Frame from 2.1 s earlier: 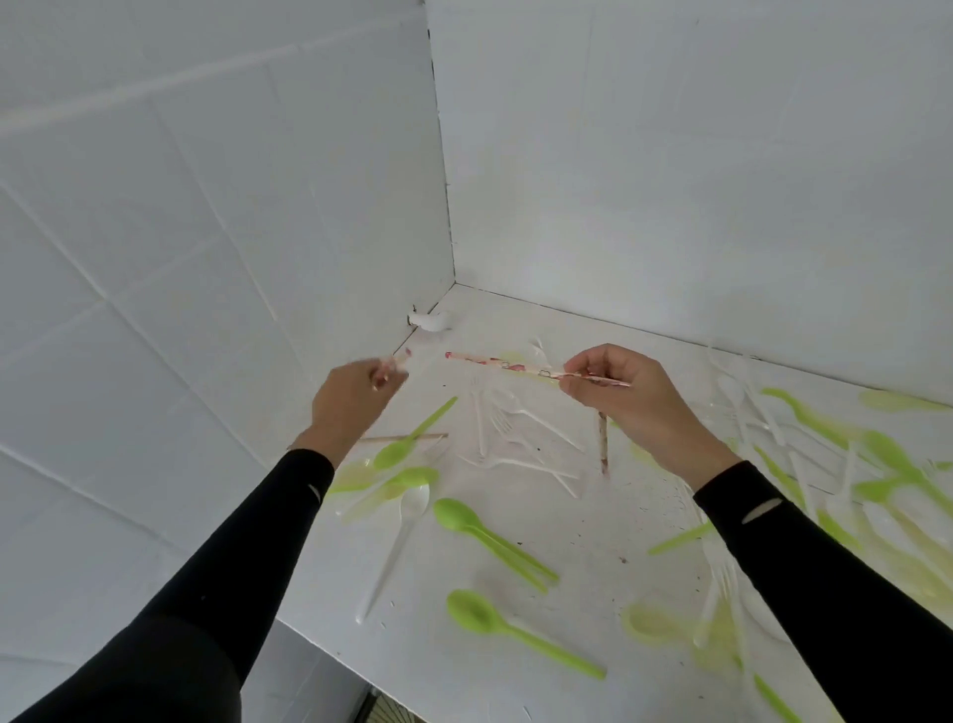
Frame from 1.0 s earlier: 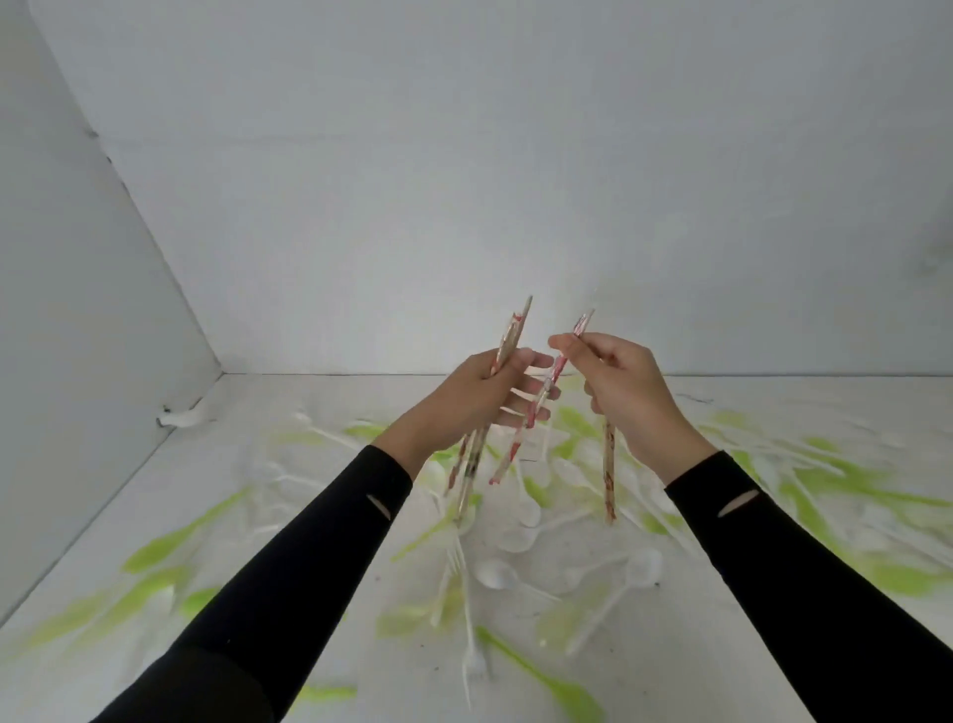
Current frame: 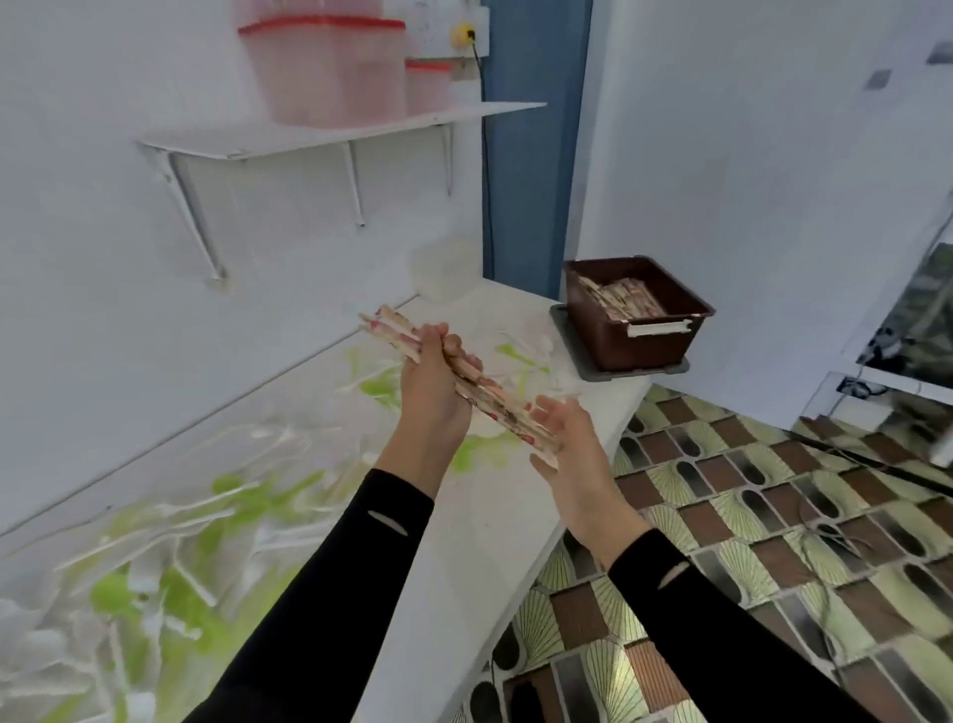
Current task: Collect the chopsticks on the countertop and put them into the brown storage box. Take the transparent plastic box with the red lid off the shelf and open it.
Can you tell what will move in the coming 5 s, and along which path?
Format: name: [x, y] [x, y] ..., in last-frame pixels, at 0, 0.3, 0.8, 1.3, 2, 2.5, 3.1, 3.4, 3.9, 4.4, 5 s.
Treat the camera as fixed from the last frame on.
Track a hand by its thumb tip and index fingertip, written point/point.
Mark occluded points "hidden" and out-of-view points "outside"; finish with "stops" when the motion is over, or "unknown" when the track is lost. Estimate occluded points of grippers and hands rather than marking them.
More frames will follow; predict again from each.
bundle of wrapped chopsticks: [465, 382] [552, 308] [614, 286] [606, 284] hidden hidden hidden hidden hidden hidden hidden
large transparent plastic box: [328, 75] [328, 75] [328, 75] [328, 75] [328, 75] [338, 86] [360, 150] [365, 303] [447, 468] [467, 456] [495, 413]
large red lid: [323, 24] [323, 24] [323, 24] [323, 24] [323, 24] [348, 40] [341, 93] [337, 248] [413, 441] [430, 430] [451, 388]
small red-lidded plastic box: [310, 7] [310, 7] [310, 7] [310, 7] [310, 7] outside outside [197, 190] [268, 656] [309, 694] [309, 694]
left hand: [431, 325]/[448, 333] [585, 297]/[594, 307] [633, 284]/[641, 287] [624, 276]/[629, 276] [423, 79]/[448, 76] outside outside [386, 220]/[356, 200] [406, 591]/[384, 630] [513, 498]/[428, 499] [540, 417]/[503, 375]
right hand: [564, 398]/[527, 399] [635, 318]/[599, 315] [683, 277]/[678, 272] [656, 266]/[647, 261] [454, 104]/[444, 88] [331, 86]/[379, 16] [388, 171]/[415, 79] [406, 341]/[419, 243] [511, 520]/[481, 429] [544, 492]/[506, 404] [557, 449]/[521, 348]

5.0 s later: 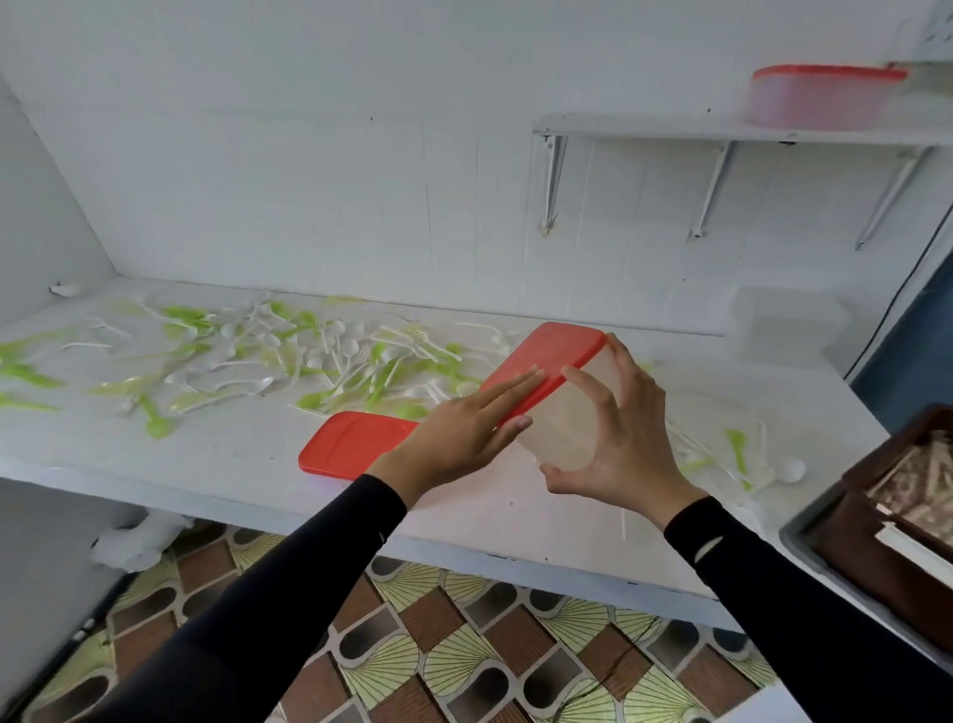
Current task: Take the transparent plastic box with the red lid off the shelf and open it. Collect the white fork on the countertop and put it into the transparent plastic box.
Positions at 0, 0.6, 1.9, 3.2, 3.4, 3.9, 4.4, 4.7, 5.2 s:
large transparent plastic box: [558, 417] [629, 370] [590, 510] [582, 497] stops
large red lid: [539, 367] [464, 403] [583, 548] [566, 536] stops
bunch of white plastic forks and spoons: hidden hidden hidden hidden hidden hidden [689, 400] [678, 415] [656, 340]
left hand: [527, 417]/[541, 369] [386, 365]/[400, 355] [490, 461]/[514, 517] [661, 376]/[653, 377] [680, 415]/[676, 421] [683, 434]/[675, 418] [691, 408]/[686, 398] [676, 434]/[675, 413] [657, 320]/[661, 323]
right hand: [541, 467]/[569, 358] [633, 418]/[696, 332] [650, 601]/[686, 505] [784, 436]/[777, 430] [795, 452]/[799, 453] [754, 405]/[752, 407] [751, 421]/[741, 424] [772, 479]/[742, 464] [736, 445]/[723, 436]

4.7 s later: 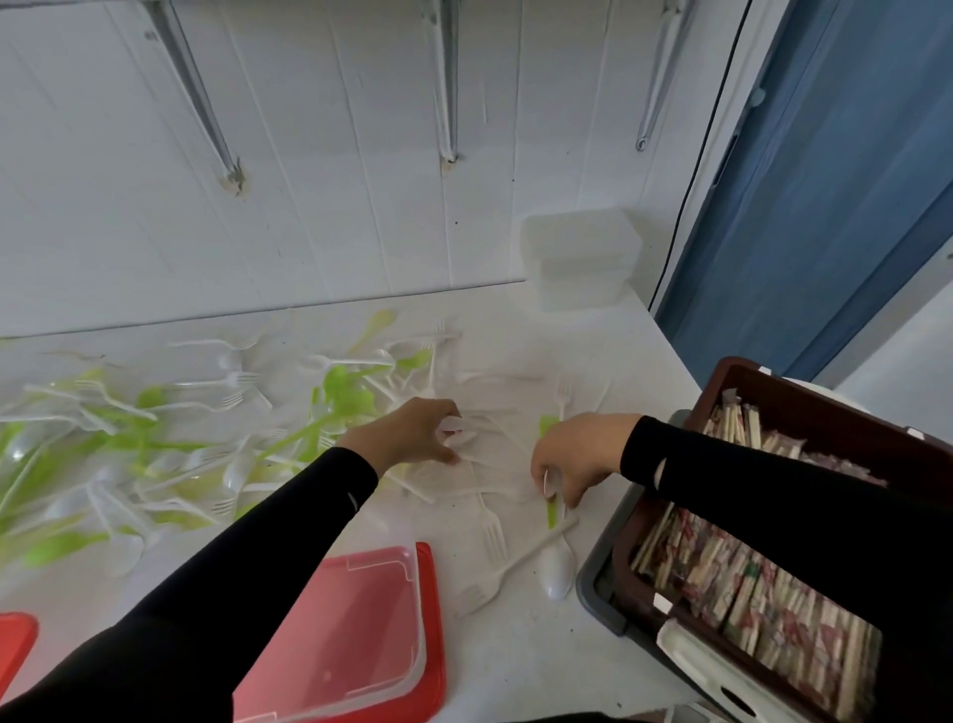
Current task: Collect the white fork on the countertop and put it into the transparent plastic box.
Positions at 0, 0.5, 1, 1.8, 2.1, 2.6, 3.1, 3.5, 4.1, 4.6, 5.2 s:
bunch of white plastic forks and spoons: [459, 429] [403, 340] [354, 348] [326, 405] [348, 460] [342, 456] [305, 386] [331, 464] [326, 376] [292, 350] [291, 388]
left hand: [456, 460]/[456, 425] [394, 312]/[406, 313] [355, 290]/[359, 315] [341, 413]/[325, 405] [332, 462]/[338, 451] [329, 474]/[329, 456] [299, 387]/[318, 360] [327, 490]/[325, 467] [364, 376]/[335, 348] [312, 300]/[305, 299] [281, 319]/[275, 329]
right hand: [566, 501]/[536, 480] [527, 457]/[516, 442] [458, 343]/[457, 344] [411, 396]/[409, 386] [421, 388]/[432, 389] [443, 305]/[436, 297] [364, 404]/[364, 388] [375, 449]/[401, 431] [362, 350]/[374, 346] [392, 374]/[419, 374] [425, 392]/[428, 379]

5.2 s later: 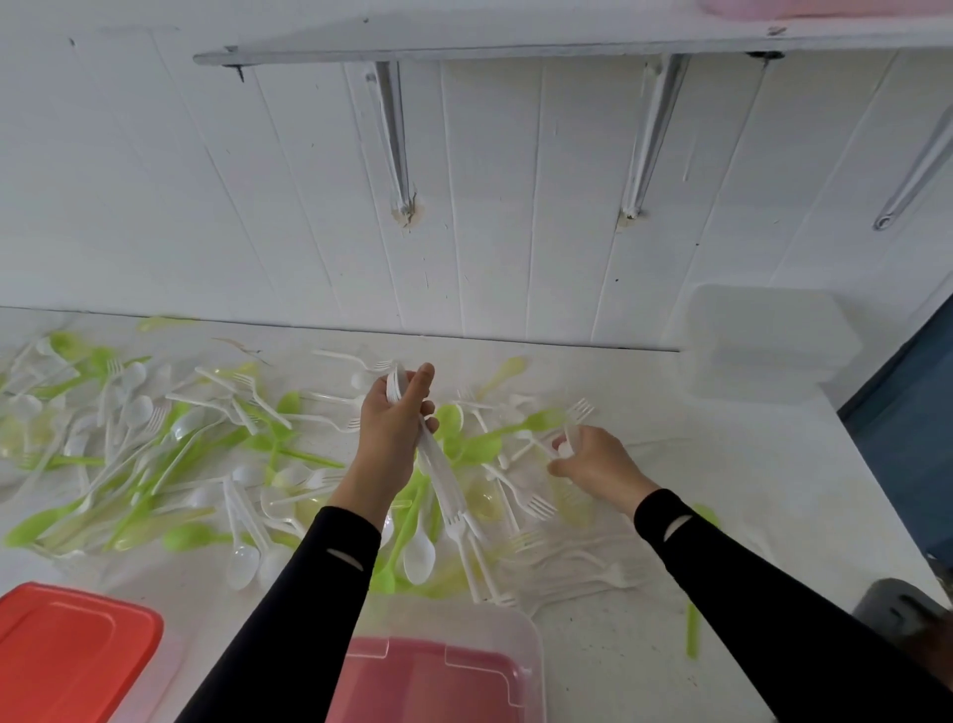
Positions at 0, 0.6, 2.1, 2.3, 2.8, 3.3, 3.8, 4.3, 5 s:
bunch of white plastic forks and spoons: [424, 440] [437, 445] [467, 469] [468, 470] [459, 461] [461, 464] [486, 433] [483, 411] [399, 695]
left hand: [429, 367]/[421, 374] [476, 394]/[457, 389] [511, 420]/[494, 411] [505, 403]/[501, 413] [485, 392]/[488, 402] [485, 382]/[488, 374] [493, 395]/[479, 385] [464, 408]/[459, 389] [348, 535]/[371, 538]
right hand: [554, 467]/[558, 451] [513, 450]/[514, 432] [510, 405]/[504, 407] [514, 391]/[497, 406] [518, 426]/[521, 419] [467, 459]/[455, 413] [486, 467]/[498, 408] [503, 442]/[497, 417] [429, 692]/[423, 677]

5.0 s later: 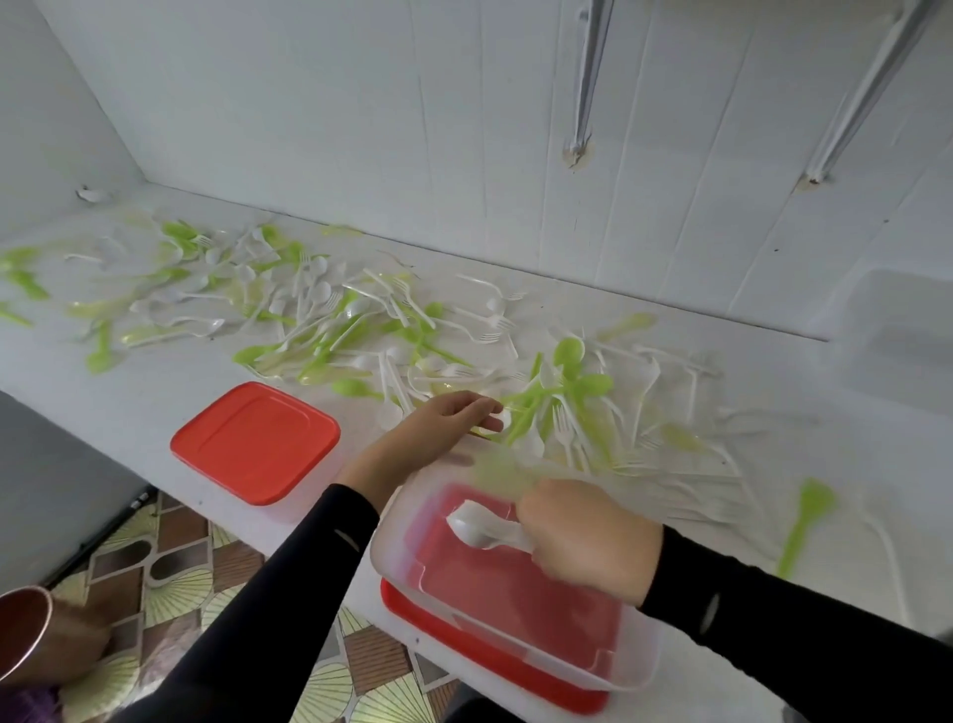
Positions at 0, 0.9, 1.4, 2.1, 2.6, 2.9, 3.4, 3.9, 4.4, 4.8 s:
bunch of white plastic forks and spoons: [506, 531] [532, 532] stops
bunch of white plastic spoons: hidden hidden [457, 378] [473, 368] [497, 347] [478, 277] [428, 356] [414, 346] [410, 328] [390, 299]
left hand: [491, 398]/[504, 410] [485, 390]/[466, 414] [474, 377]/[465, 375] [488, 369]/[470, 369] [493, 350]/[500, 348] [496, 271]/[504, 265] [440, 377]/[437, 369] [433, 359]/[413, 348] [431, 343]/[420, 326] [406, 286]/[407, 291]
right hand: [537, 528]/[531, 520] [521, 392]/[532, 405] [535, 446]/[530, 442] [550, 357]/[574, 343] [617, 326]/[637, 324] [613, 299]/[609, 282] [566, 328]/[561, 328] [627, 283]/[640, 274] [576, 342]/[584, 351] [576, 325]/[580, 324]

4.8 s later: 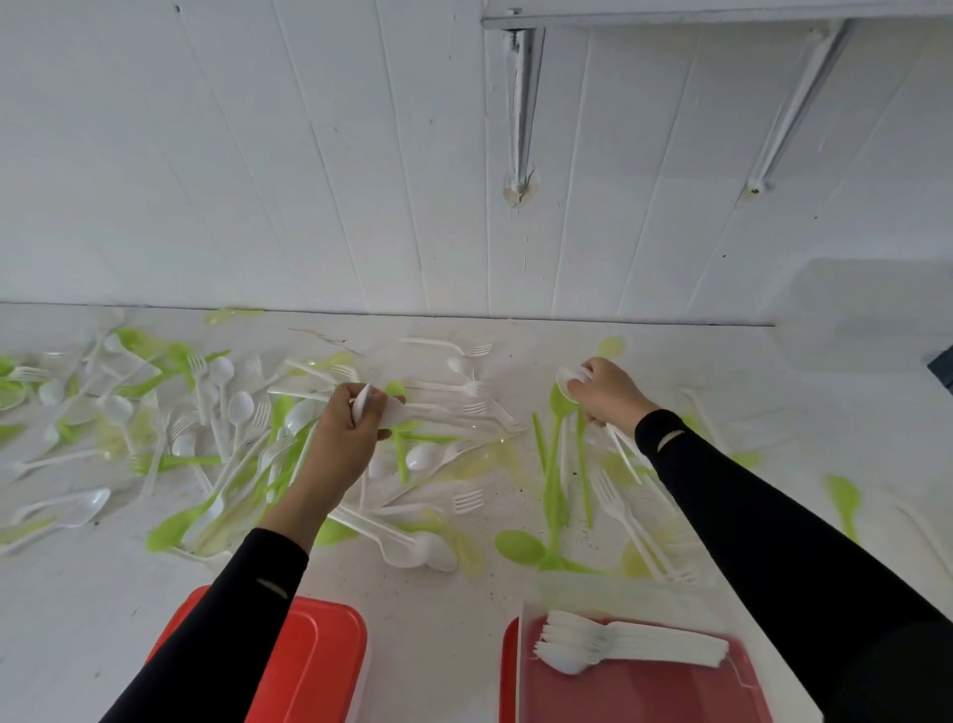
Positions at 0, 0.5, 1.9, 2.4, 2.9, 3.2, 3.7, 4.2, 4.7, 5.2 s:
bunch of white plastic spoons: [362, 414] [421, 395] [682, 436] [682, 431] [672, 409] [672, 404] [676, 405] [615, 661] [595, 675] [607, 671]
left hand: [378, 392]/[380, 398] [435, 354]/[446, 366] [692, 363]/[680, 361] [694, 379]/[685, 388] [677, 376]/[651, 362] [682, 365]/[645, 345] [702, 378]/[680, 360] [551, 514]/[573, 530] [553, 532]/[561, 536] [548, 533]/[570, 548]
right hand: [575, 380]/[576, 376] [627, 315]/[613, 308] [749, 405]/[736, 402] [706, 400]/[702, 404] [680, 430]/[665, 388] [680, 434]/[680, 406] [694, 441]/[685, 418] [671, 685]/[639, 651] [627, 666]/[596, 636] [622, 687]/[622, 651]

